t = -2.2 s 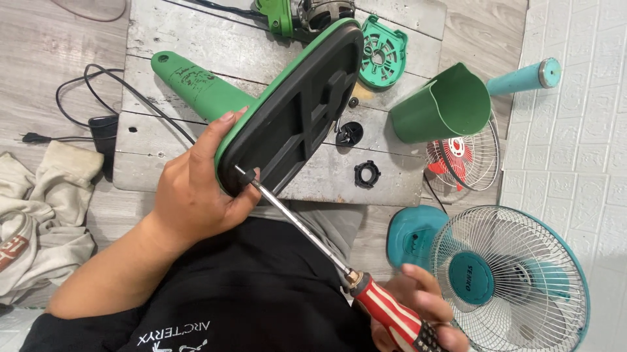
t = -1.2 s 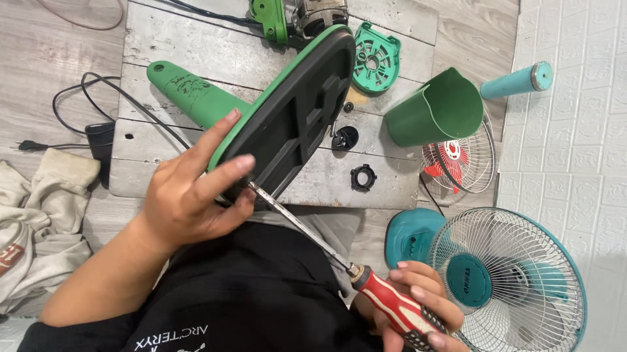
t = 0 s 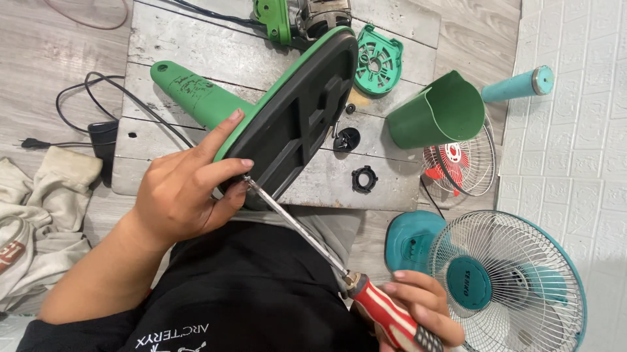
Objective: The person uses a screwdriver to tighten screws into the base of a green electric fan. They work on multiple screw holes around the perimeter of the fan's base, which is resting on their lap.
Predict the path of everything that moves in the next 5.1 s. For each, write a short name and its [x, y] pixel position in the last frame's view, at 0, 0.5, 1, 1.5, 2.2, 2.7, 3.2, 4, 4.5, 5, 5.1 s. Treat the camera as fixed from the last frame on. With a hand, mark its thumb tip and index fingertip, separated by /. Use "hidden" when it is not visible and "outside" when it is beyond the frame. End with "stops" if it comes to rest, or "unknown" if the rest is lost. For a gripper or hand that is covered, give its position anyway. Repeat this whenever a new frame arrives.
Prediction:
screwdriver with American flag handle: [350, 279] [348, 278] [348, 278] [352, 272] [349, 277] [357, 263] [349, 275] [350, 275] [354, 270] [353, 272] [352, 275]
right hand: [384, 346]/[423, 312] [386, 342]/[416, 314] [380, 318]/[418, 322] [389, 348]/[422, 300] [382, 347]/[420, 312] outside/[456, 317] [399, 350]/[459, 349] outside/[425, 319] outside/[431, 298] outside/[442, 335] [395, 343]/[454, 343]

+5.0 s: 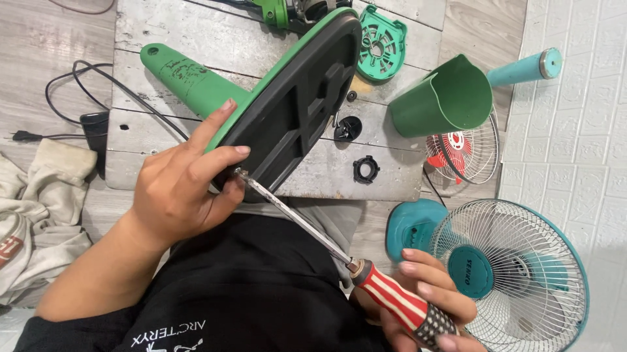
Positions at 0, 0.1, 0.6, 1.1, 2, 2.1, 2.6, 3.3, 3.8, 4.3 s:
screwdriver with American flag handle: [355, 266] [353, 269] [352, 252] [356, 246] [352, 249] [351, 252] [345, 255] [355, 248] [353, 253] [347, 257]
black rubber foot with screw: [233, 171] [234, 170] [229, 154] [229, 154] [238, 152] [233, 155] [233, 151] [233, 153] [237, 154] [238, 155]
left hand: [234, 168]/[237, 147] [240, 174]/[240, 147] [207, 189]/[196, 130] outside [246, 154]/[251, 133] [241, 151]/[248, 137] [235, 146]/[250, 128] stops
right hand: outside/[445, 331] [397, 337]/[457, 338] [395, 339]/[440, 309] [400, 338]/[440, 317] [398, 342]/[439, 324] [399, 343]/[439, 326] [383, 340]/[428, 308] [401, 326]/[453, 329] [403, 330]/outside [390, 343]/[427, 343]

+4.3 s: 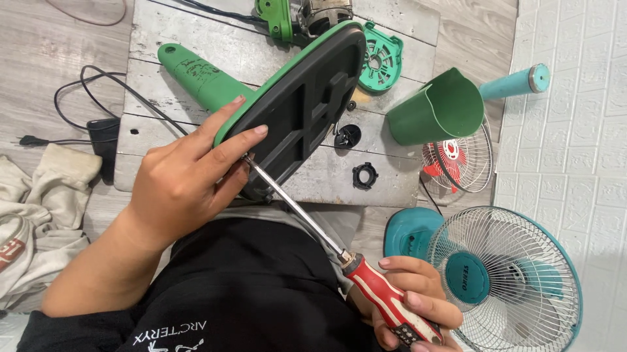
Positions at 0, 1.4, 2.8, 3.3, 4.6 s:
screwdriver with American flag handle: [347, 258] [354, 250] [352, 246] [345, 253] [350, 250]
right hand: [389, 342]/[425, 341] [404, 349]/[442, 316] [403, 320]/[434, 314] [386, 320]/[409, 297] [396, 347]/[438, 306]

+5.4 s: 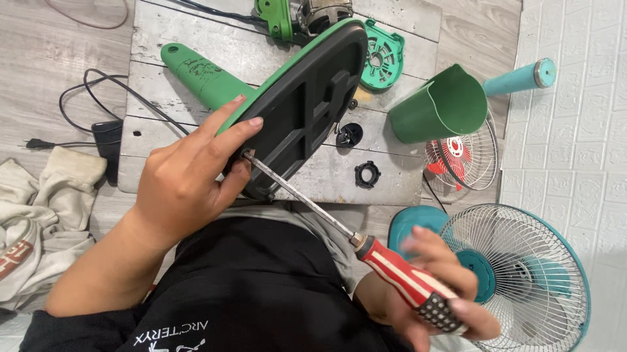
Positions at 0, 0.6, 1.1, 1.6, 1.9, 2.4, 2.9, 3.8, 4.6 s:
right hand: outside/[462, 304] [405, 322]/[452, 324] [395, 338]/[424, 280] [407, 343]/[457, 302] [422, 342]/[449, 295] [428, 323]/[457, 271] [431, 336]/[456, 288] [406, 313]/[449, 315] [408, 316]/[444, 288]

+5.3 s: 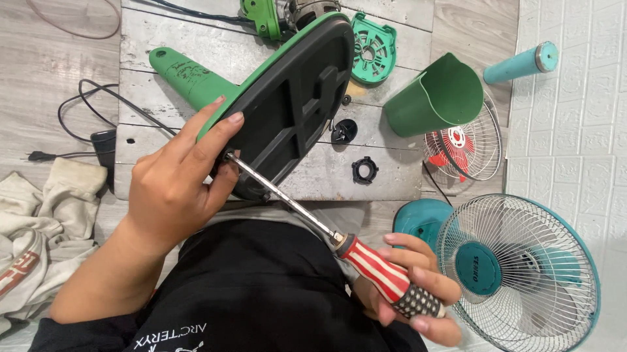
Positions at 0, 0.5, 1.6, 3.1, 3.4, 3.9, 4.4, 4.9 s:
left hand: [221, 148]/[235, 119] [225, 148]/[235, 118] [224, 148]/[239, 118] [224, 150]/[235, 122] [223, 155]/[235, 124] [226, 151]/[240, 120] [229, 147]/[243, 116] [235, 153]/[239, 115]
right hand: [387, 320]/[424, 315] [377, 325]/[422, 317] [406, 317]/[437, 288] [381, 316]/[417, 283] [374, 304]/[383, 277] [362, 303]/[366, 265] [395, 288]/[370, 257] [401, 273]/[371, 242]

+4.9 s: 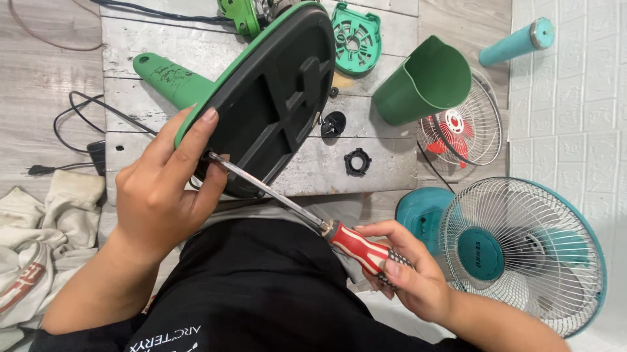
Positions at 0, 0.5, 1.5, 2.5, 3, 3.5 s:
screwdriver with American flag handle: [326, 228] [388, 198] [375, 154] [378, 147] [379, 146] [400, 170]
green fan base with black underside: [246, 100] [254, 102] [221, 111] [228, 105] stops
black rubber foot with screw: [211, 155] [199, 156] hidden [153, 152] stops
left hand: [212, 155]/[210, 116] [202, 154]/[206, 124] [148, 176]/[141, 148] [183, 178]/[172, 155] [220, 230]/[214, 234] [248, 235]/[254, 237]
right hand: [386, 264]/[359, 235] [387, 244]/[399, 219] [391, 193]/[413, 186] [397, 184]/[413, 176] [403, 180]/[416, 172] [433, 208]/[445, 197]

